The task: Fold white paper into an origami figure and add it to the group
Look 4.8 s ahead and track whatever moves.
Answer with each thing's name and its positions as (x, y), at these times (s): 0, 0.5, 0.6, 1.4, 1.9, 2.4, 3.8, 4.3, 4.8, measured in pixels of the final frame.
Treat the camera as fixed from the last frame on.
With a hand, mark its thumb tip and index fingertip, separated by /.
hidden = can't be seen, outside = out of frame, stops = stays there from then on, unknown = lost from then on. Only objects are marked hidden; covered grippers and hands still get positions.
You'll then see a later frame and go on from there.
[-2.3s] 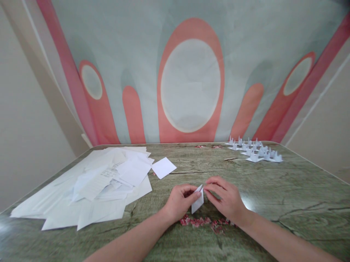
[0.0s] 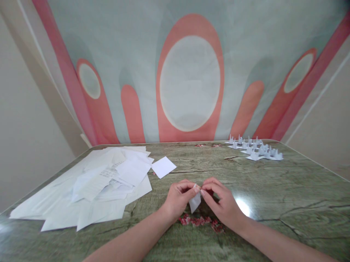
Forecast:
white origami paper crane: (195, 199) (197, 198) (197, 198) (198, 198) (200, 191) (199, 192) (201, 186) (204, 185) (205, 191)
left hand: (200, 189)/(201, 193) (200, 190)/(202, 184) (199, 189)/(201, 184) (198, 189)/(201, 184) (199, 191)/(195, 176) (199, 192)/(197, 179) (204, 201)/(202, 180) (203, 204)/(197, 175) (197, 198)/(206, 192)
right hand: (204, 192)/(203, 195) (206, 189)/(205, 194) (206, 190)/(205, 192) (206, 191)/(204, 188) (204, 189)/(204, 181) (202, 190)/(203, 182) (204, 185)/(208, 177) (207, 181)/(212, 176) (207, 190)/(207, 182)

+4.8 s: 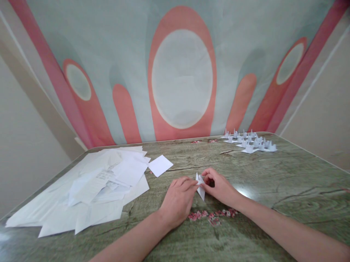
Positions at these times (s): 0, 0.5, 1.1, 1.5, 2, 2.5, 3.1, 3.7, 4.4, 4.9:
left hand: (193, 194)/(202, 188) (198, 200)/(201, 191) (195, 205)/(205, 198) (190, 210)/(207, 206) (198, 191)/(198, 191) (199, 192)/(199, 193) (198, 186)/(199, 189) (198, 186)/(197, 186) (200, 201)/(203, 191) (200, 200)/(203, 190)
right hand: (203, 185)/(203, 178) (205, 189)/(201, 189) (210, 196)/(205, 195) (210, 198)/(205, 196) (207, 193)/(204, 192) (206, 191)/(203, 192) (204, 185)/(206, 189) (204, 185)/(205, 187) stops

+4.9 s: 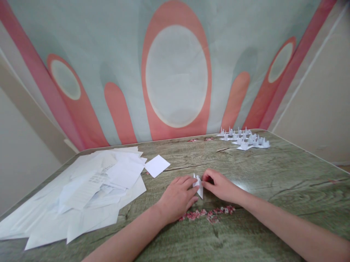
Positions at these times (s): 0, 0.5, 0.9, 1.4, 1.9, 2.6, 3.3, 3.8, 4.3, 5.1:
left hand: (198, 200)/(201, 189) (198, 200)/(202, 188) (198, 200)/(202, 188) (197, 198)/(202, 189) (198, 199)/(201, 190) (197, 199)/(201, 190) (198, 199)/(201, 191) (195, 200)/(201, 191) (195, 203)/(200, 194) (193, 195)/(196, 196)
right hand: (204, 182)/(205, 184) (204, 182)/(206, 185) (203, 183)/(206, 186) (203, 183)/(206, 186) (205, 183)/(207, 185) (206, 184)/(208, 187) (202, 184)/(205, 185) (202, 184)/(197, 183) (203, 187)/(196, 187) (201, 188)/(203, 186)

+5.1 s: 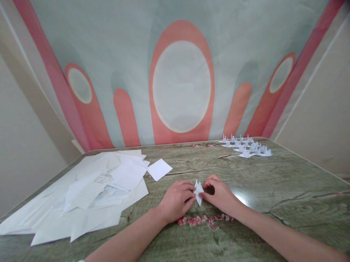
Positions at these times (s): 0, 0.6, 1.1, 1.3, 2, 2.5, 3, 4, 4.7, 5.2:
left hand: (195, 200)/(198, 201) (195, 197)/(192, 187) (198, 195)/(196, 195) (198, 195)/(196, 193) (195, 197)/(197, 198) (195, 197)/(197, 198) (195, 193)/(197, 194) (196, 192)/(193, 193) (197, 209)/(201, 193) (199, 212)/(201, 194)
right hand: (202, 193)/(204, 192) (201, 192)/(202, 195) (198, 199)/(199, 195) (199, 196)/(201, 197) (203, 195)/(204, 199) (204, 196)/(202, 199) (203, 193)/(205, 197) (203, 193)/(205, 195) (202, 191)/(203, 195) (207, 195)/(202, 195)

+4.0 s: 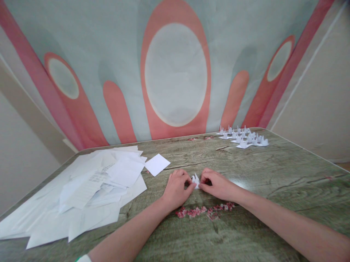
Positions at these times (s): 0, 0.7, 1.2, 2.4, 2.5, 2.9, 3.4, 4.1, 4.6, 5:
white origami paper crane: (196, 182) (196, 180) (197, 183) (195, 182) (195, 182) (195, 183) (195, 182) (189, 181) (191, 182) (194, 188)
left hand: (194, 185)/(191, 186) (196, 201)/(199, 186) (198, 204)/(199, 186) (195, 203)/(199, 191) (194, 203)/(198, 191) (194, 202)/(197, 192) (193, 198)/(196, 193) (183, 179)/(181, 176) (188, 185)/(189, 179) (190, 189)/(191, 183)
right hand: (201, 185)/(203, 187) (200, 184)/(202, 187) (205, 187)/(200, 187) (207, 194)/(201, 191) (207, 194)/(201, 191) (206, 188)/(199, 188) (201, 183)/(197, 179) (200, 186)/(200, 186) (198, 183)/(197, 184) (197, 189)/(197, 187)

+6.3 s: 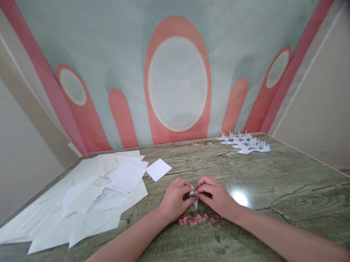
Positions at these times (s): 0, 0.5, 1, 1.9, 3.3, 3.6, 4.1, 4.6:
right hand: (197, 195)/(196, 196) (197, 192)/(197, 196) (198, 190)/(199, 193) (198, 190)/(200, 194) (198, 190)/(202, 196) (201, 188)/(203, 193) (200, 191)/(200, 193) (199, 194)/(198, 194)

